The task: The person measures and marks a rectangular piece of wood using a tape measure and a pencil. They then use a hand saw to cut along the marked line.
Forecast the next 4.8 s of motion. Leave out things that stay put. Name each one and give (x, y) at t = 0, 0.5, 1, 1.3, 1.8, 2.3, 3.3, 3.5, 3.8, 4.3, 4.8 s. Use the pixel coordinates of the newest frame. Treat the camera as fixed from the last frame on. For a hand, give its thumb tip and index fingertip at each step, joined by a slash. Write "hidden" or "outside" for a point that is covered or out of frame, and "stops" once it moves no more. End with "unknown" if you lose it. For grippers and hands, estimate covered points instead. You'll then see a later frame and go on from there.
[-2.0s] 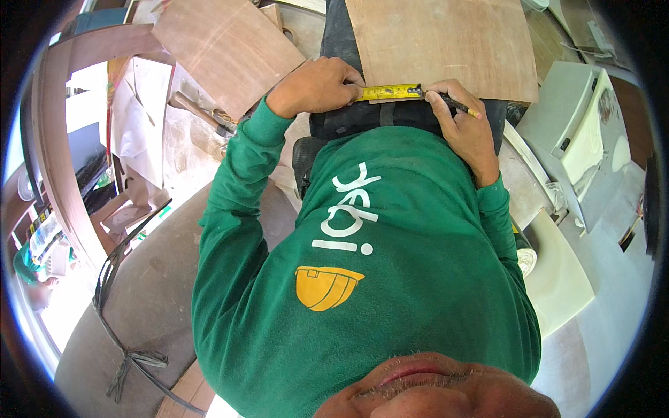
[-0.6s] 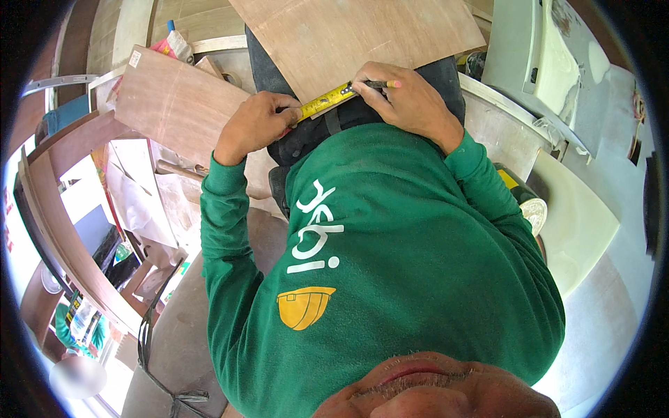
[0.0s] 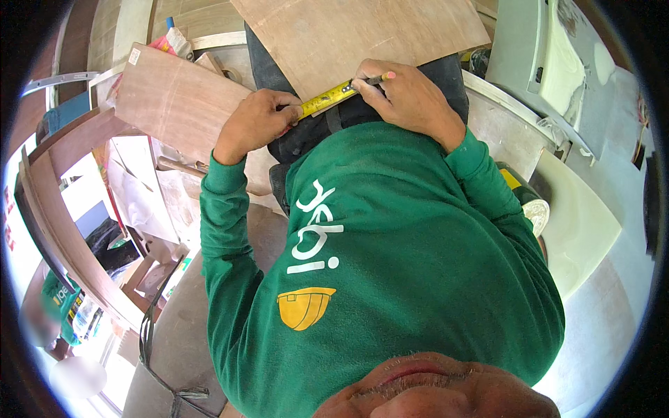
red tape measure with yellow blade: (311, 108) (311, 107) (269, 127) (258, 118) (247, 93) (237, 100) (251, 74) (258, 72) (254, 66) stops
black and yellow pencil: (376, 79) (379, 73) outside outside hidden hidden outside outside outside outside outside
large squarish plywood sheet: (352, 29) (352, 29) (341, 20) (339, 12) outside outside (386, 26) (382, 25) (364, 17) outside outside
left hand: (297, 110)/(297, 113) (295, 112)/(296, 113) (275, 105)/(282, 109) (256, 88)/(267, 86) (244, 65)/(256, 63) (231, 75)/(239, 72) (244, 84)/(248, 85) (247, 82)/(250, 84) (244, 77)/(248, 79) stops
right hand: (356, 86)/(367, 78) (363, 78)/(368, 69) outside outside outside outside outside outside outside outside outside

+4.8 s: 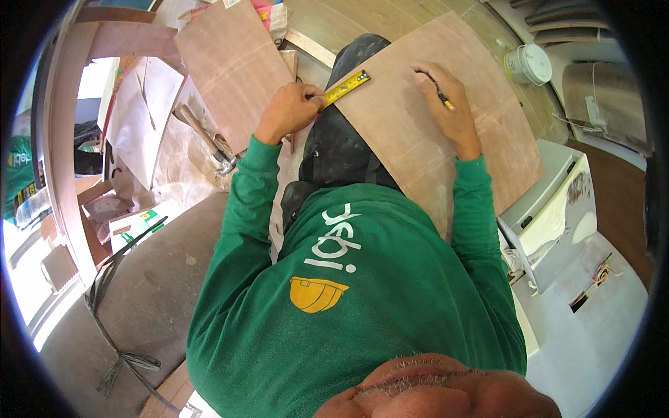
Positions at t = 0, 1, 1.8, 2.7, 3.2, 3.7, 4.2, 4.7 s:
red tape measure with yellow blade: (333, 95) (329, 96) (329, 96) (326, 96) (327, 96) (287, 135) (278, 167) (273, 188)
black and yellow pencil: (439, 92) (384, 79) (381, 80) (382, 75) (380, 75) (504, 101) (529, 124) (528, 123)
left hand: (321, 100)/(322, 101) (315, 100)/(315, 105) (315, 102)/(316, 108) (315, 101)/(316, 105) (316, 100)/(317, 105) (290, 111)/(297, 114) (274, 160)/(274, 160) (276, 172)/(271, 167)
right hand: (420, 77)/(417, 70) (376, 80)/(375, 73) (375, 80)/(373, 74) (375, 75)/(373, 71) (372, 75)/(372, 71) (495, 85)/(495, 74) (524, 113)/(530, 108) (522, 109)/(526, 108)

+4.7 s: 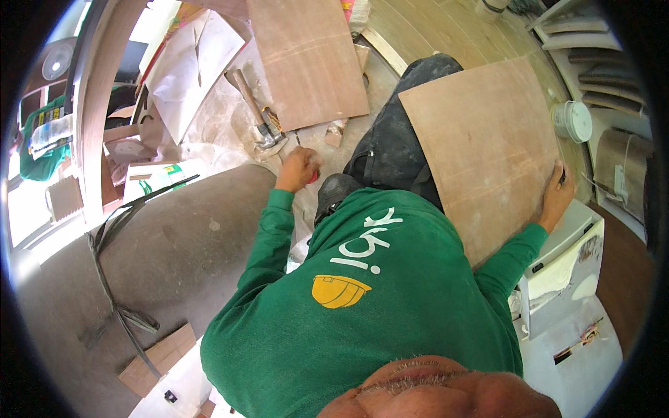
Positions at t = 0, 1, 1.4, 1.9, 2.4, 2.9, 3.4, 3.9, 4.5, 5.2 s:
black and yellow pencil: (562, 177) (566, 188) (565, 192) (558, 169) (518, 167) (499, 136) (571, 161) (585, 239) (563, 230) (560, 222)
large squarish plywood sheet: (484, 152) (473, 126) (474, 127) (474, 130) (515, 168) stops
narrower rectangular plywood sheet with sticker: (307, 54) (308, 52) (305, 50) (283, 5) outside outside outside (471, 66) (457, 72) (504, 145)
left hand: (317, 160)/(312, 154) (266, 80)/(265, 82) (259, 67)/(266, 65) (221, 47)/(229, 42) (272, 19)/(285, 12) (300, 1)/outside (366, 9)/outside (338, 83)/(361, 57) (328, 98)/(361, 68) (475, 88)/(486, 46)
right hand: (560, 162)/(563, 162) (565, 170)/(567, 164) (565, 177)/(568, 169) (557, 153)/(560, 144) (511, 153)/(513, 137) (488, 121)/(484, 114) (576, 176)/(563, 147) (589, 242)/(585, 223) (571, 215)/(559, 197) (554, 206)/(558, 193)

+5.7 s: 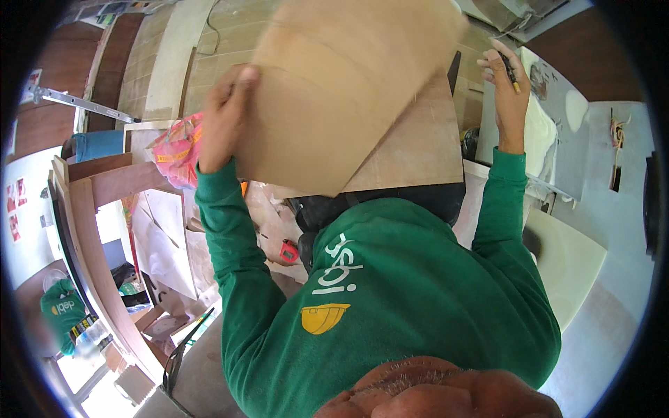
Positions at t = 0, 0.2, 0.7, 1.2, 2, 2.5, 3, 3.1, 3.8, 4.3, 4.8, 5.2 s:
black and yellow pencil: (509, 71) (471, 94) (465, 85) (473, 107) (467, 104) (465, 92) (467, 99) (469, 99) (469, 109) (470, 116) (474, 114) (456, 41)
large squarish plywood sheet: (413, 146) (413, 146) (413, 146) (413, 146) (424, 172) (395, 178) (343, 187) (345, 189) (380, 185) (411, 185) (369, 164) (345, 138)
narrower rectangular plywood sheet with sticker: (340, 78) (324, 71) (359, 96) (360, 100) (367, 109) (359, 105) (352, 99) (354, 101) (358, 109) (361, 106) (357, 108) (321, 84)
left hand: (252, 70)/(262, 76) (271, 98)/(266, 82) (385, 154)/(387, 148) (258, 153)/(256, 143) (261, 150)/(259, 141) (253, 144)/(254, 138) (258, 150)/(262, 142) (261, 153)/(263, 145) (257, 153)/(258, 144) (257, 152)/(257, 144) (263, 160)/(269, 151) (270, 172)/(268, 159)
right hand: (488, 57)/(487, 45) (456, 86)/(458, 74) (449, 88)/(455, 77) (458, 102)/(459, 93) (459, 101)/(459, 97) (453, 94)/(452, 86) (453, 98)/(453, 88) (454, 98)/(453, 89) (455, 110)/(454, 101) (454, 114)/(453, 104) (459, 106)/(455, 100) (438, 40)/(433, 32)

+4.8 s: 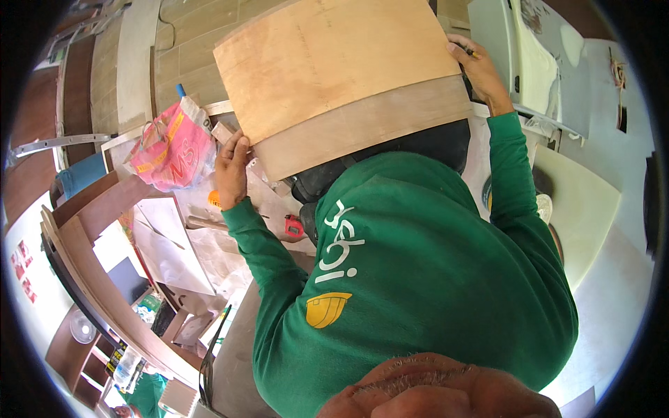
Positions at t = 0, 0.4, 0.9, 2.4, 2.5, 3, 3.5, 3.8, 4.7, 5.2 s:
black and yellow pencil: (466, 50) outside outside hidden hidden (437, 29) (414, 5) (410, 5) hidden hidden
large squarish plywood sheet: (361, 122) (357, 82) (293, 69) (415, 70) (417, 63) (409, 49) (398, 53) (390, 64) (338, 54) (347, 50)
narrower rectangular plywood sheet with sticker: (334, 61) (289, 44) (241, 37) (329, 59) (330, 55) (340, 50) (318, 57) (300, 72) (181, 166) (222, 81)
left hand: (243, 140)/(248, 128) (253, 151)/(249, 137) (204, 141)/(205, 129) (359, 148)/(364, 147) (367, 143)/(373, 141) (291, 114)/(272, 106) (273, 117)/(259, 108) (240, 141)/(244, 137) (188, 221)/(199, 212) (202, 166)/(212, 155)
right hand: (448, 43)/(442, 38) outside outside outside outside (418, 24)/(419, 17) (397, 8)/outside (393, 7)/(394, 9) (388, 0)/outside (404, 11)/(410, 1)

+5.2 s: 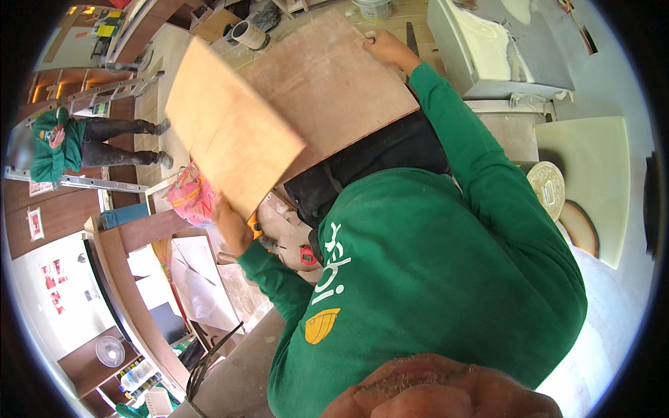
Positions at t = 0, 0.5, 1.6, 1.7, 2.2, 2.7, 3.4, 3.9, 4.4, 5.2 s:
large squarish plywood sheet: (329, 92) (366, 70) (360, 72) (358, 71) (359, 71) (357, 69) (359, 64) (361, 67) stops
narrower rectangular plywood sheet with sticker: (232, 125) (305, 106) (308, 113) (307, 114) (309, 111) (309, 106) stops
left hand: (222, 192)/(231, 186) (272, 159)/(269, 164) (287, 31)/(283, 26) stops
right hand: (363, 46)/(369, 37) (375, 162)/(368, 131) (387, 152)/(384, 146) (387, 153)/(384, 147) (389, 152)/(384, 146) (385, 151)/(381, 141) stops

